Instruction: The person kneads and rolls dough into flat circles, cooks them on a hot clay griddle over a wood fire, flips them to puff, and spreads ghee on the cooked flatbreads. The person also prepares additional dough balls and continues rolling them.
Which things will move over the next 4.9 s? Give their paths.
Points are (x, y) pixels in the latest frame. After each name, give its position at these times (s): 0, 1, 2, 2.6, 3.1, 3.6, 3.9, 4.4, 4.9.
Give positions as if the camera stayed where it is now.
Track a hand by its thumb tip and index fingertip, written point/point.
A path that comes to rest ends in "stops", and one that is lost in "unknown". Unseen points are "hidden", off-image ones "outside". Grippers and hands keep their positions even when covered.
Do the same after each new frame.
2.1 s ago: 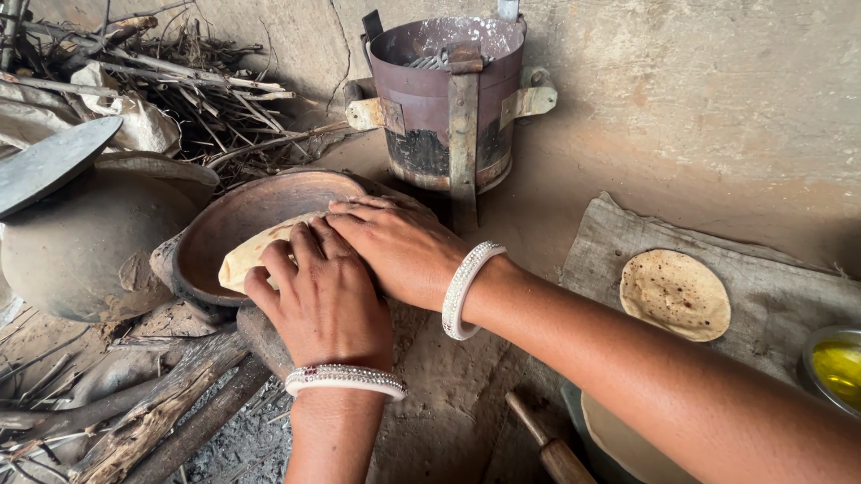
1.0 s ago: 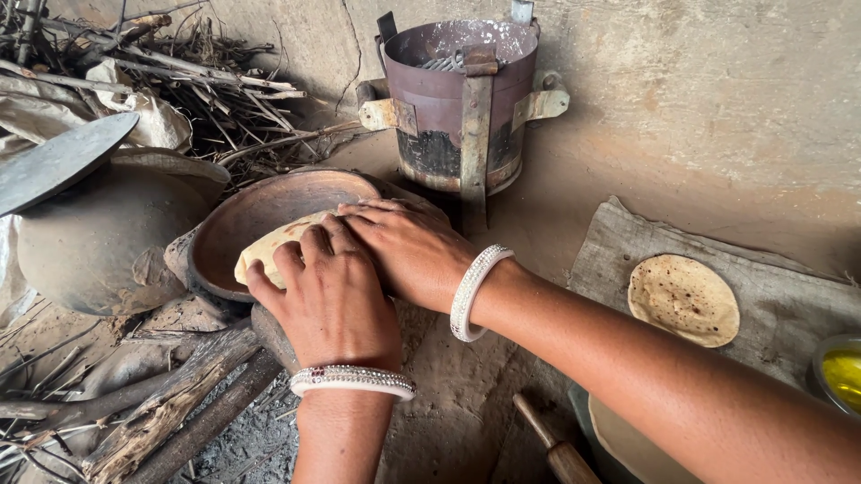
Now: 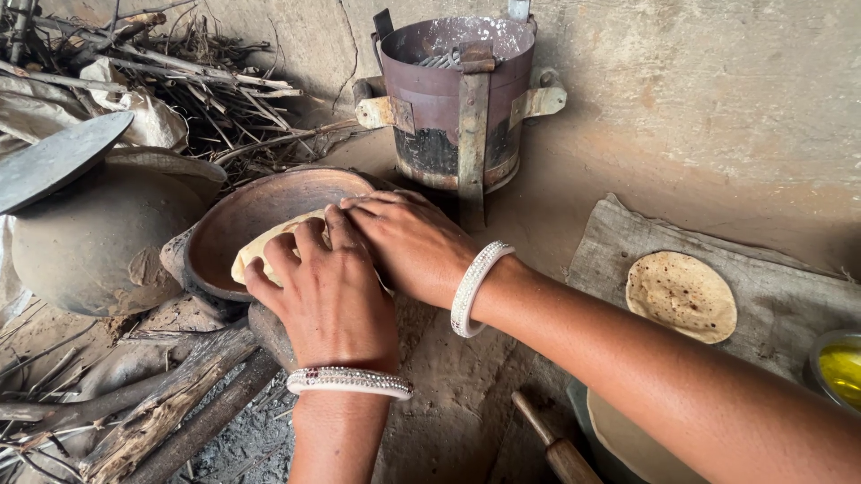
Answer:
left hand: (349, 274)/(323, 207) (368, 229)/(361, 180) (388, 249)/(357, 175) (387, 251)/(354, 181) (384, 250)/(354, 182) (386, 255)/(358, 182) stops
right hand: (376, 235)/(345, 203) (380, 220)/(367, 203) (391, 218)/(377, 181) (395, 225)/(375, 191) (393, 225)/(371, 195) (398, 225)/(374, 192) (398, 225)/(376, 195) (403, 231)/(381, 193) (417, 235)/(387, 199)

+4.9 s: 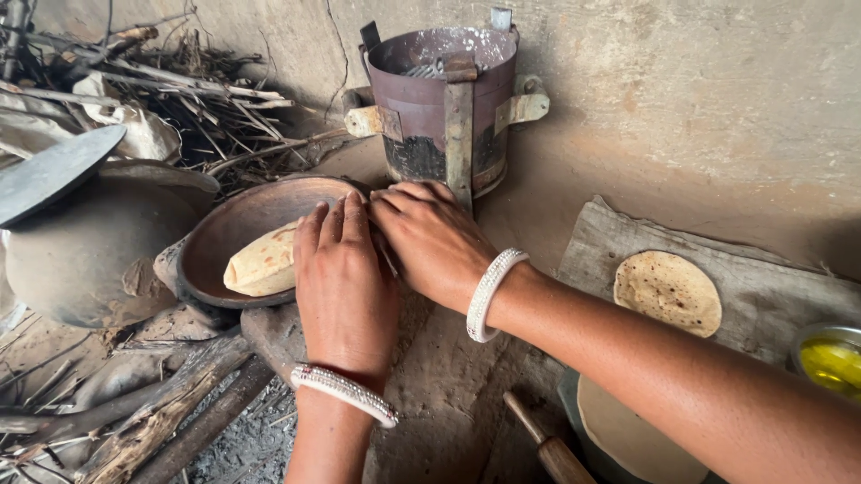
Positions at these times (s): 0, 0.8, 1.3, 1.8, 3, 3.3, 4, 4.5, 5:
puffed brown-spotted flatbread: (270, 259) (255, 263) (285, 185) (556, 264) (667, 278) (681, 284) stops
large thin rolled dough circle: (636, 430) (636, 430) (636, 430) (636, 430) (636, 430) (636, 430) (636, 430) (634, 412) (628, 424)
left hand: (373, 246)/(348, 184) (340, 241)/(328, 221) (260, 138)/(243, 157) (387, 190)/(489, 225) (595, 241)/(601, 262) (590, 274)/(594, 288) (621, 384)/(611, 345) (621, 404)/(606, 375) (563, 406)/(581, 405)
right hand: (405, 232)/(376, 197) (417, 236)/(394, 208) (444, 208)/(441, 200) (650, 184)/(555, 230) (722, 238)/(700, 264) (705, 287)/(705, 274) (666, 366)/(663, 341) (643, 371)/(647, 353) (626, 398)/(617, 376)

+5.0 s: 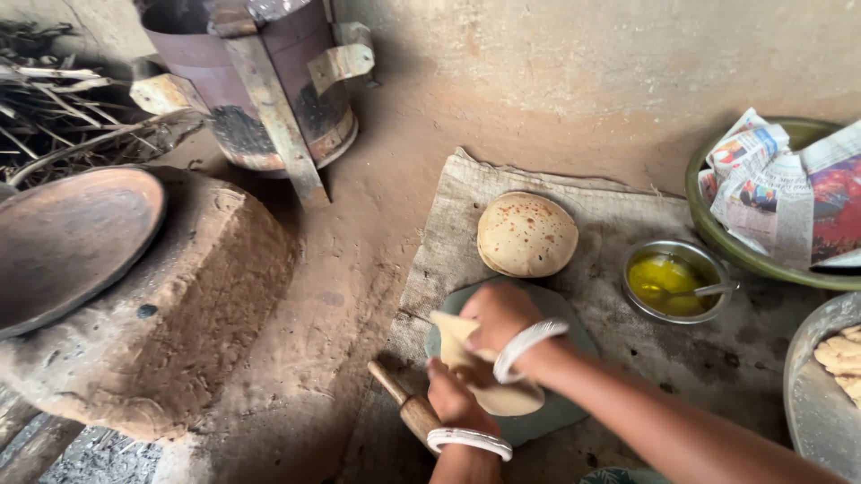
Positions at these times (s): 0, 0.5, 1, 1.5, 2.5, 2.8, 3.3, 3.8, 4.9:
large thin rolled dough circle: (482, 368) (383, 321) (358, 283) (183, 254) (9, 99) (171, 203) (89, 253) (89, 253) hidden
left hand: (430, 363)/(453, 359) (315, 309)/(377, 265) (294, 243)/(353, 211) (154, 189)/(188, 164) outside outside (55, 176)/(75, 187) (196, 183)/(165, 177) (759, 295)/(704, 267)
right hand: (467, 346)/(462, 326) (380, 282)/(388, 223) (357, 220)/(366, 221) (167, 189)/(189, 166) (9, 84)/(44, 118) (152, 230)/(130, 197) (144, 289)/(158, 278) (194, 254)/(187, 198) (712, 319)/(712, 277)

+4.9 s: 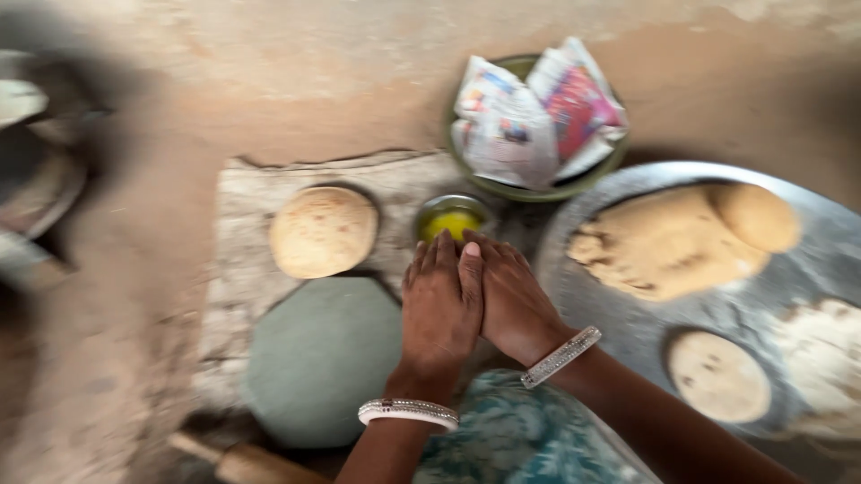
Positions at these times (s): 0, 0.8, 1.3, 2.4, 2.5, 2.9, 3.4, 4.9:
small floured dough disc: (718, 375) (718, 375) (700, 391) (741, 384) (742, 383) (748, 369) (761, 356) (512, 322)
left hand: (472, 249)/(444, 232) (702, 329)/(670, 306) (676, 356)/(667, 317) (670, 358)/(672, 322) (669, 361)/(670, 325) (660, 355)/(672, 322) (657, 355)/(664, 322) (459, 276)/(469, 266)
right hand: (456, 278)/(453, 239) (673, 354)/(678, 313) (703, 373)/(724, 344) (748, 368)/(762, 347) (751, 367)/(767, 356) (770, 351)/(792, 347) (765, 376)/(780, 358) (503, 314)/(491, 295)

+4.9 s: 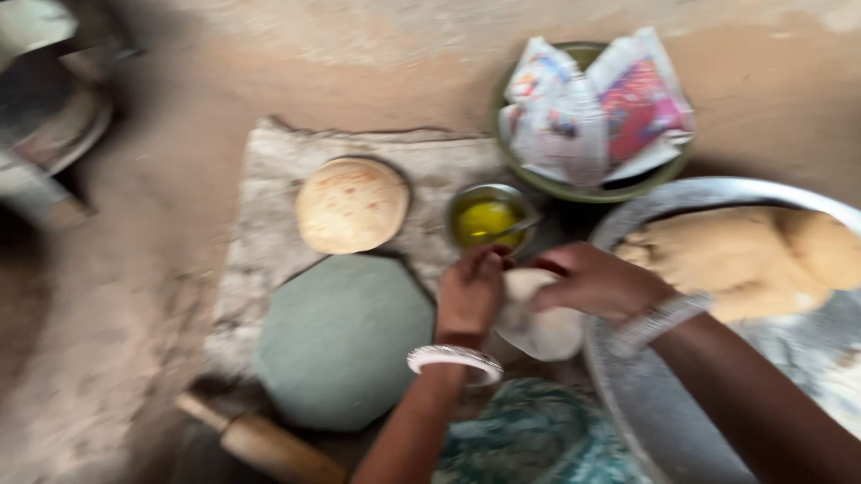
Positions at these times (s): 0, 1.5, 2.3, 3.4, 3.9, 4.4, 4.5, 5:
small floured dough disc: (541, 315) (341, 317) stops
metal spoon: hidden hidden (501, 215) (502, 220) (492, 215) (388, 189) (380, 187) (374, 188)
left hand: (492, 259)/(502, 250) (412, 275)/(392, 244) (429, 278)/(416, 237) (415, 281)/(405, 240) (405, 284)/(396, 244) (352, 265)/(338, 233) (345, 264)/(330, 234) (338, 265)/(321, 240)
right hand: (536, 304)/(523, 284) (506, 225)/(500, 223) (529, 222)/(533, 215) (526, 213)/(533, 214) (516, 209)/(525, 207) (413, 184)/(423, 182) (405, 182)/(414, 180) (398, 181)/(404, 178)

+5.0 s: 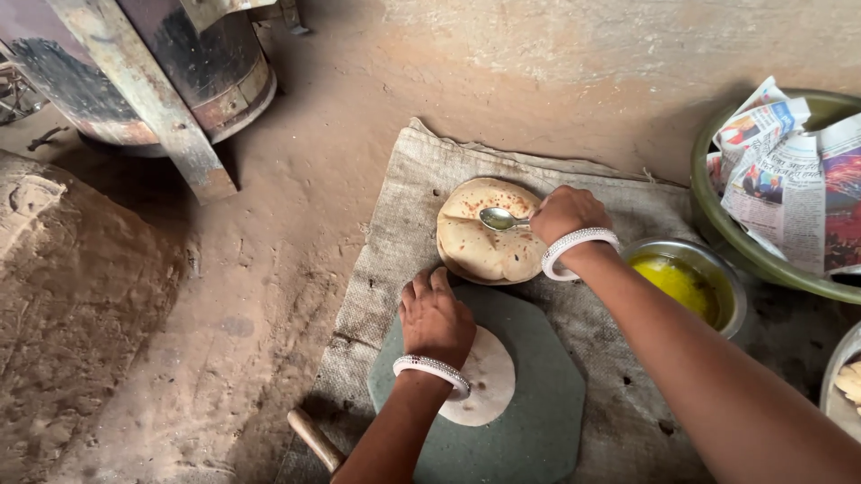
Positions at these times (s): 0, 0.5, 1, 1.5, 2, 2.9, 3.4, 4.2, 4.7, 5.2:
metal spoon: (509, 221) (507, 224) (520, 257) (469, 220) (546, 227) (476, 205) (522, 272) (477, 235) (537, 239) (456, 222)
left hand: (455, 301)/(438, 267) (451, 305)/(436, 273) (456, 305)/(435, 276) (455, 269)/(418, 251) (449, 265)/(419, 251) stops
right hand: (535, 216)/(540, 213) (536, 221)/(547, 218) (550, 262)/(561, 271) (494, 221)/(505, 224) (578, 223)/(589, 224) (505, 208)/(517, 212) (548, 271)/(562, 269) (504, 245)/(511, 251) (559, 248)/(563, 253) (474, 234)/(479, 245)

